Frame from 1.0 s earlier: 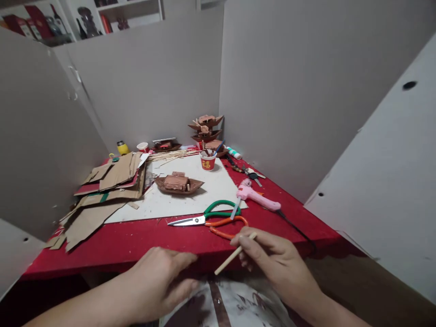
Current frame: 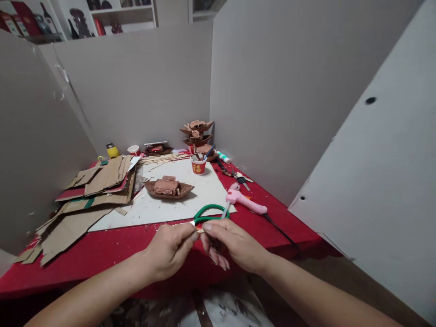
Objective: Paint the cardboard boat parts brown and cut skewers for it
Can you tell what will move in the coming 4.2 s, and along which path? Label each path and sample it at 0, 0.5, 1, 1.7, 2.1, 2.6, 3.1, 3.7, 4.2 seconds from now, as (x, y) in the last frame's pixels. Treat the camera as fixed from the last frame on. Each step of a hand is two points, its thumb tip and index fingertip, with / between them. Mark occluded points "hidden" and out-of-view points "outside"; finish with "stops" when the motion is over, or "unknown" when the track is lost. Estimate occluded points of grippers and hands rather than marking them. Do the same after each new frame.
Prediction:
bamboo skewer: (200, 231) (197, 222) (180, 202) (171, 196) (169, 194) (160, 192) (159, 195) (139, 186) (137, 182)
scissors with green and orange handles: (202, 216) (202, 216) (202, 216) (202, 216) (202, 216) (202, 216) (202, 216) (194, 227) hidden
left hand: (199, 236)/(200, 252) (196, 226)/(197, 237) (177, 210)/(180, 214) (171, 196)/(172, 206) (169, 192)/(173, 202) (161, 184)/(161, 189) (155, 187)/(158, 189) (135, 175)/(137, 179) (135, 176)/(135, 178)
right hand: (197, 224)/(203, 248) (194, 220)/(206, 237) (179, 202)/(187, 218) (170, 193)/(180, 202) (171, 191)/(182, 207) (163, 208)/(176, 216) (166, 210)/(177, 216) (199, 219)/(193, 217) unknown

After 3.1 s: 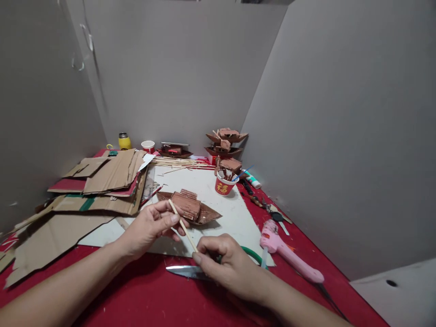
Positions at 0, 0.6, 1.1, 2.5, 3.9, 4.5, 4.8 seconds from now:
bamboo skewer: (183, 227) (157, 207) (155, 199) (161, 206) (168, 209) stops
scissors with green and orange handles: (203, 272) (216, 276) hidden (216, 240) (218, 244) stops
left hand: (182, 216)/(183, 217) (157, 192)/(156, 193) (155, 191)/(153, 192) (160, 197)/(153, 196) (163, 200)/(161, 201) stops
right hand: (192, 254)/(207, 269) (229, 270)/(219, 260) unknown

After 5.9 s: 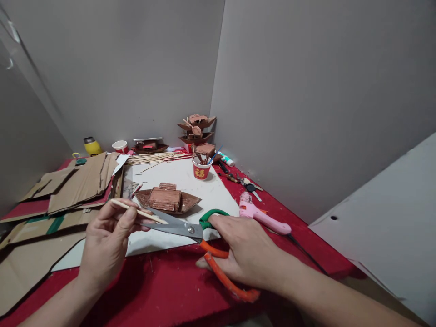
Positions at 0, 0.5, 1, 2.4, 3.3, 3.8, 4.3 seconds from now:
bamboo skewer: (140, 212) (145, 211) (146, 210) (146, 213) (142, 211) (146, 214) (173, 228)
scissors with green and orange handles: (198, 233) (199, 231) (200, 230) (200, 234) (205, 233) (203, 230) (225, 190)
left hand: (138, 206)/(135, 206) (139, 202)/(138, 206) (141, 202)/(138, 206) (142, 205)/(138, 210) (138, 202)/(128, 202) (132, 201)/(129, 207) (162, 225)/(156, 227)
right hand: (198, 261)/(215, 241) (198, 252)/(209, 231) (197, 255)/(209, 230) (198, 261)/(209, 234) (206, 257)/(216, 239) (206, 256)/(219, 242) (195, 214)/(195, 211)

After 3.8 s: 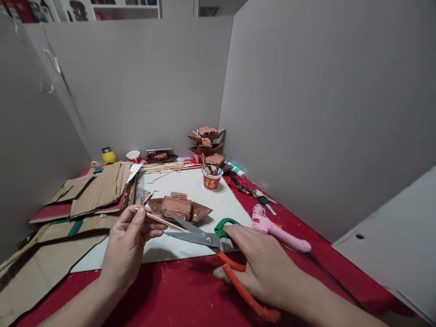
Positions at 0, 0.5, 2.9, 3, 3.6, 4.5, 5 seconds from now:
bamboo skewer: (162, 221) (188, 235) (162, 230) (162, 230) (168, 233) (171, 235) (173, 235)
scissors with green and orange handles: (215, 242) (255, 207) hidden (245, 292) (243, 281) stops
left hand: (151, 207)/(147, 213) (177, 232)/(171, 234) (145, 216)/(139, 212) (145, 217)/(138, 213) (152, 218)/(144, 218) (158, 221)/(147, 220) (159, 220)/(151, 220)
right hand: (219, 268)/(233, 255) (209, 223)/(208, 221) unknown

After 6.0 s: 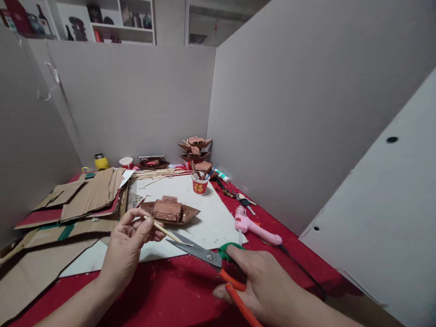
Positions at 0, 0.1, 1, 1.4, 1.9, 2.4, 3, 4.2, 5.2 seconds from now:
bamboo skewer: (163, 230) (163, 230) (146, 248) (142, 252) (144, 249) (143, 250) (138, 249) (156, 237) (148, 224)
scissors with green and orange handles: (217, 261) (217, 262) (218, 212) (207, 200) (202, 197) (205, 189) (205, 189) (205, 189) (206, 201)
left hand: (154, 217)/(148, 219) (154, 216)/(149, 219) (153, 211)/(150, 213) (160, 214)/(159, 214) (160, 215)/(160, 215) (158, 213)/(160, 215) (151, 212)/(155, 213) (162, 224)/(162, 227) (148, 210)/(150, 219)
right hand: (215, 289)/(239, 276) (214, 290)/(239, 277) (222, 217)/(232, 227) (217, 203)/(216, 197) (207, 200)/(207, 195) (173, 204)/(174, 198) (174, 196)/(176, 202) (146, 259)/(158, 272) (217, 206)/(216, 200)

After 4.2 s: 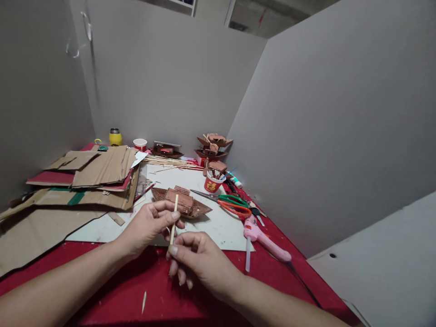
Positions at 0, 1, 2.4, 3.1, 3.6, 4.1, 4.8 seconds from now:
bamboo skewer: (174, 223) (166, 208) (142, 184) (150, 189) (151, 189) (151, 187) (151, 191)
scissors with green and orange handles: (221, 201) (220, 198) hidden (196, 227) (198, 228) (200, 224) (195, 226)
left hand: (184, 212)/(180, 214) (170, 194)/(167, 203) (133, 154)/(126, 166) (144, 166)/(135, 179) (145, 170)/(139, 181) (137, 169)/(138, 176) (139, 174)/(139, 180)
right hand: (164, 243)/(169, 257) (229, 206)/(228, 199) unknown

